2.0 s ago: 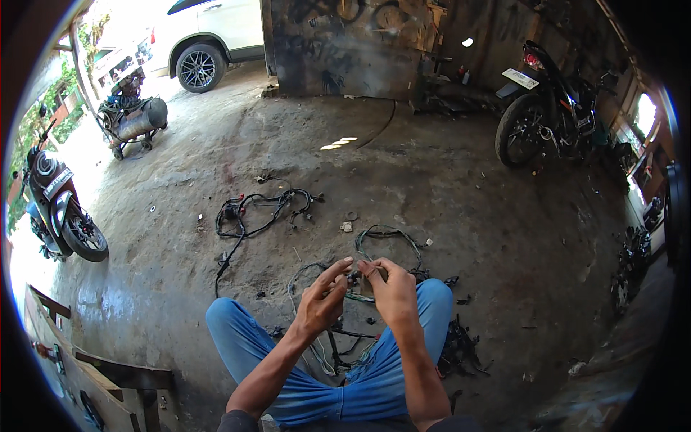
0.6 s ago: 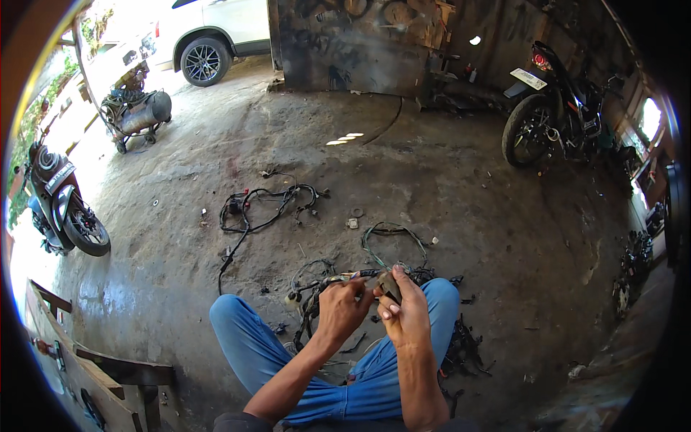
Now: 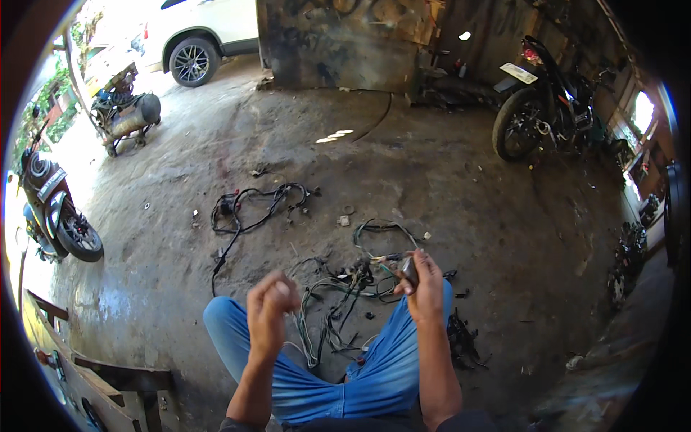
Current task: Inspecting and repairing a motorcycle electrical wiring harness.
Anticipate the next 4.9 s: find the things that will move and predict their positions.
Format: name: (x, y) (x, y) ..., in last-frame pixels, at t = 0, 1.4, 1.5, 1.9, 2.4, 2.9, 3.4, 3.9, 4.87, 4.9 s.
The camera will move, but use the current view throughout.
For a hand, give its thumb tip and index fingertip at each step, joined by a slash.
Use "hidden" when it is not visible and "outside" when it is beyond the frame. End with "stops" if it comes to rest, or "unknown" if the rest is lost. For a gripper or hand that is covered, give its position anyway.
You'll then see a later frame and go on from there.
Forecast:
black wiring harness with cream connectors: (354, 279) (344, 295) (346, 297) (346, 306) (340, 313) (344, 305) (343, 305) (338, 299) stops
left hand: (285, 289)/(293, 309) (342, 282)/(348, 294) (344, 286)/(351, 294) (345, 291)/(352, 304) (341, 278)/(343, 269) (351, 272)/(349, 265) (340, 269)/(356, 261) (334, 254)/(335, 246) (331, 269)/(329, 251) (333, 271)/(329, 252)
right hand: (423, 250)/(411, 254) (358, 283)/(356, 271) (360, 281)/(356, 270) (364, 283)/(359, 277) (347, 291)/(343, 279) (351, 297)/(347, 293) (356, 296)/(361, 290) (352, 294)/(354, 287) (333, 293)/(336, 290) (332, 294)/(337, 292)

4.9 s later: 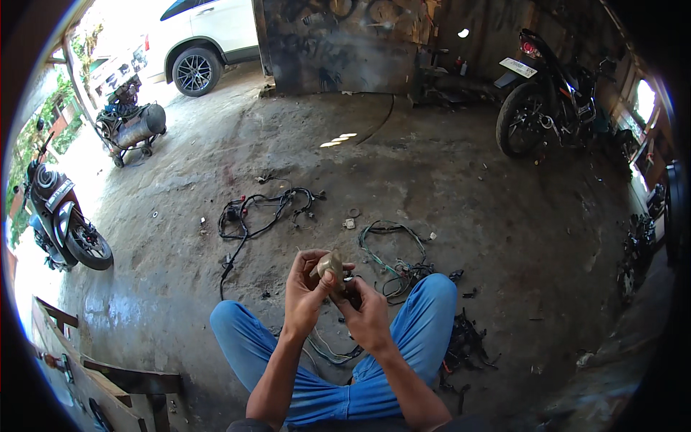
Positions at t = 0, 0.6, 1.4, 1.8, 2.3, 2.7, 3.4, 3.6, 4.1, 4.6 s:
black wiring harness with cream connectors: (340, 297) (341, 301) (338, 316) (344, 312) (346, 310) (346, 301) (344, 297) (327, 296) (326, 300) (338, 296)
left hand: (333, 272)/(330, 254) (343, 279)/(336, 263) (330, 279)/(333, 261) (317, 281)/(319, 264) (320, 285)/(310, 262) (344, 291)/(354, 295) (336, 282)/(341, 287) (352, 304)/(359, 298) (346, 297)/(341, 281) (346, 286)/(350, 280)
right hand: (335, 295)/(340, 293) (327, 308)/(336, 297) (344, 293)/(324, 304) (346, 289)/(338, 283) (363, 274)/(358, 274) (353, 280)/(359, 268) (353, 291)/(358, 298) (361, 274)/(359, 275) (478, 251)/(478, 238) (460, 365)/(461, 363)

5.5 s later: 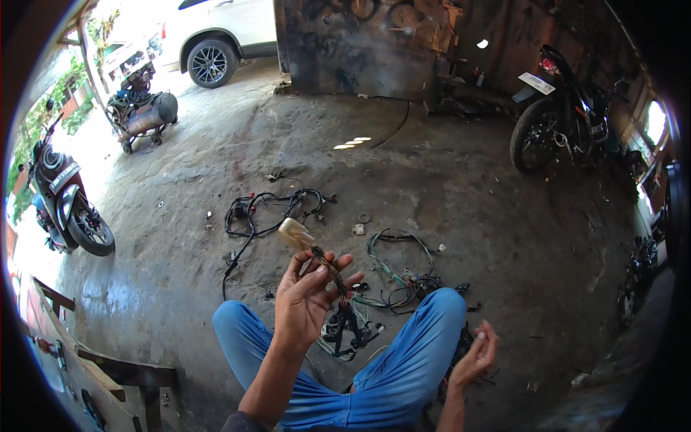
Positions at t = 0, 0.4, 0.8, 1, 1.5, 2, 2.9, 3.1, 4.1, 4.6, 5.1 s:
black wiring harness with cream connectors: (343, 302) (345, 304) (367, 302) (383, 308) (351, 286) (353, 290) (357, 296) (354, 298) (351, 313) (358, 312) (360, 332)
left hand: (322, 270)/(317, 253) (320, 260)/(317, 242) (363, 307)/(368, 294) (378, 320)/(376, 300) (342, 283)/(354, 272) (341, 289)/(349, 275) (363, 315)/(354, 285) (360, 320)/(356, 285) (347, 343)/(348, 301) (360, 328)/(348, 300) (354, 335)/(362, 332)
right hand: (479, 335)/(479, 326) (353, 319)/(357, 307) (394, 300)/(395, 291) (412, 291)/(409, 282) (402, 289)/(410, 271) (375, 311)/(383, 289) (395, 322)/(406, 314) (413, 314)/(437, 303) (436, 286)/(426, 289) (432, 289)/(418, 292) (429, 263)/(421, 262)

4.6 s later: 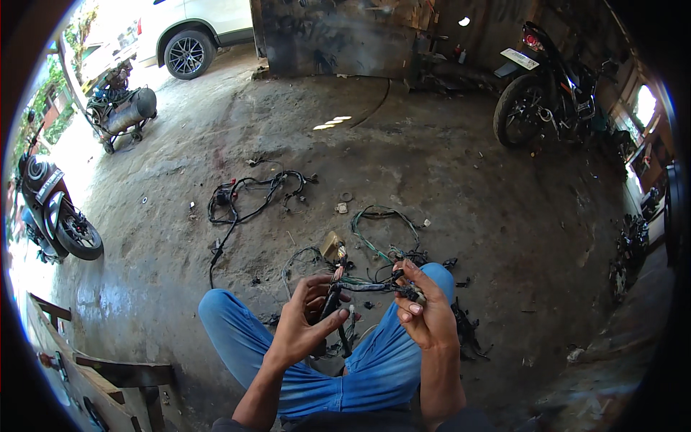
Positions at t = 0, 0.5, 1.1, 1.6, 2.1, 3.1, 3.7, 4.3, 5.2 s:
black wiring harness with cream connectors: (339, 292) (342, 312) (348, 321) (347, 316) (352, 323) (365, 323) (362, 321) (334, 307) (338, 303)
left hand: (342, 308)/(329, 279) (335, 316)/(345, 312) (336, 328)/(350, 317) (334, 314)/(352, 312) (344, 336)/(356, 322) (359, 341)/(361, 318) (353, 329)/(351, 303) (310, 274)/(314, 277) (283, 282)/(304, 284)
right hand: (415, 264)/(401, 268) (412, 237)/(402, 237) (401, 240)/(391, 242) (370, 289)/(360, 253) (334, 287)/(334, 282) (363, 290)/(354, 272) (361, 290)/(352, 274) (331, 305)/(343, 290) (349, 315)/(355, 298)

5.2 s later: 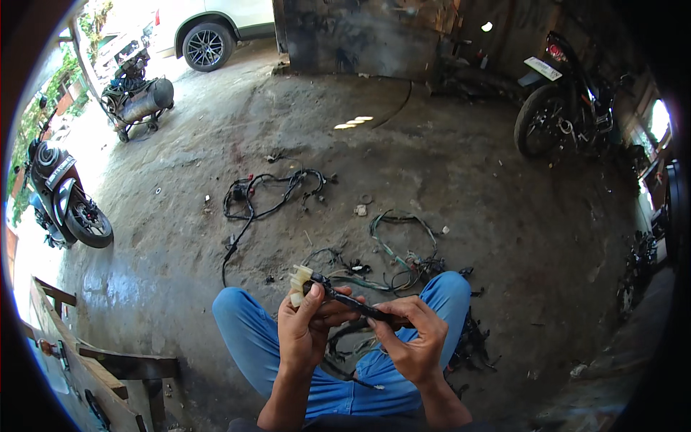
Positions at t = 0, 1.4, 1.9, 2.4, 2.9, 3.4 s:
black wiring harness with cream connectors: (365, 311) (353, 319) (362, 317) (379, 299) (375, 302) (376, 307)
left hand: (309, 287)/(330, 290) (285, 290)/(294, 268) (311, 349)/(307, 338) (344, 366)/(333, 367) (333, 347)/(323, 353) (339, 355)/(327, 355)
right hand: (375, 323)/(384, 307) (386, 327)/(398, 295) (373, 319)/(375, 302) (385, 304)/(394, 294) (384, 304)/(393, 290) (389, 306)/(399, 292)

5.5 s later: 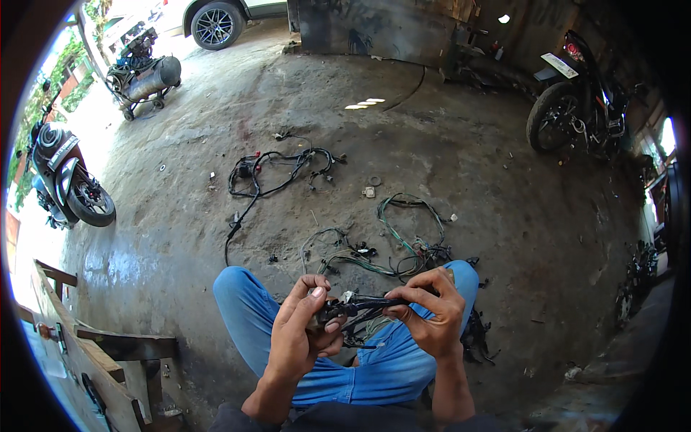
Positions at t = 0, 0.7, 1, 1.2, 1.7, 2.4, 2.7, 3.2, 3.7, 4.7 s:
black wiring harness with cream connectors: (370, 305) (359, 318) (361, 317) (361, 316) (362, 300) (361, 298) (360, 302) (362, 305) (361, 309) (368, 313)
left hand: (313, 288)/(323, 286) (333, 310)/(341, 291) (339, 303)/(340, 289) (339, 295)/(342, 285) (306, 273)/(329, 271) (273, 265)/(309, 236) (337, 299)/(323, 253) (341, 287)/(355, 271) (324, 267)/(340, 271) (321, 265)/(344, 270)
right hand: (386, 310)/(392, 292) (367, 313)/(372, 301) (377, 301)/(366, 300) (380, 295)/(364, 298) (364, 309)/(369, 287) (365, 305)/(386, 271) (368, 311)/(400, 290) (371, 317)/(403, 297) (377, 320)/(410, 301) (397, 319)/(419, 299)

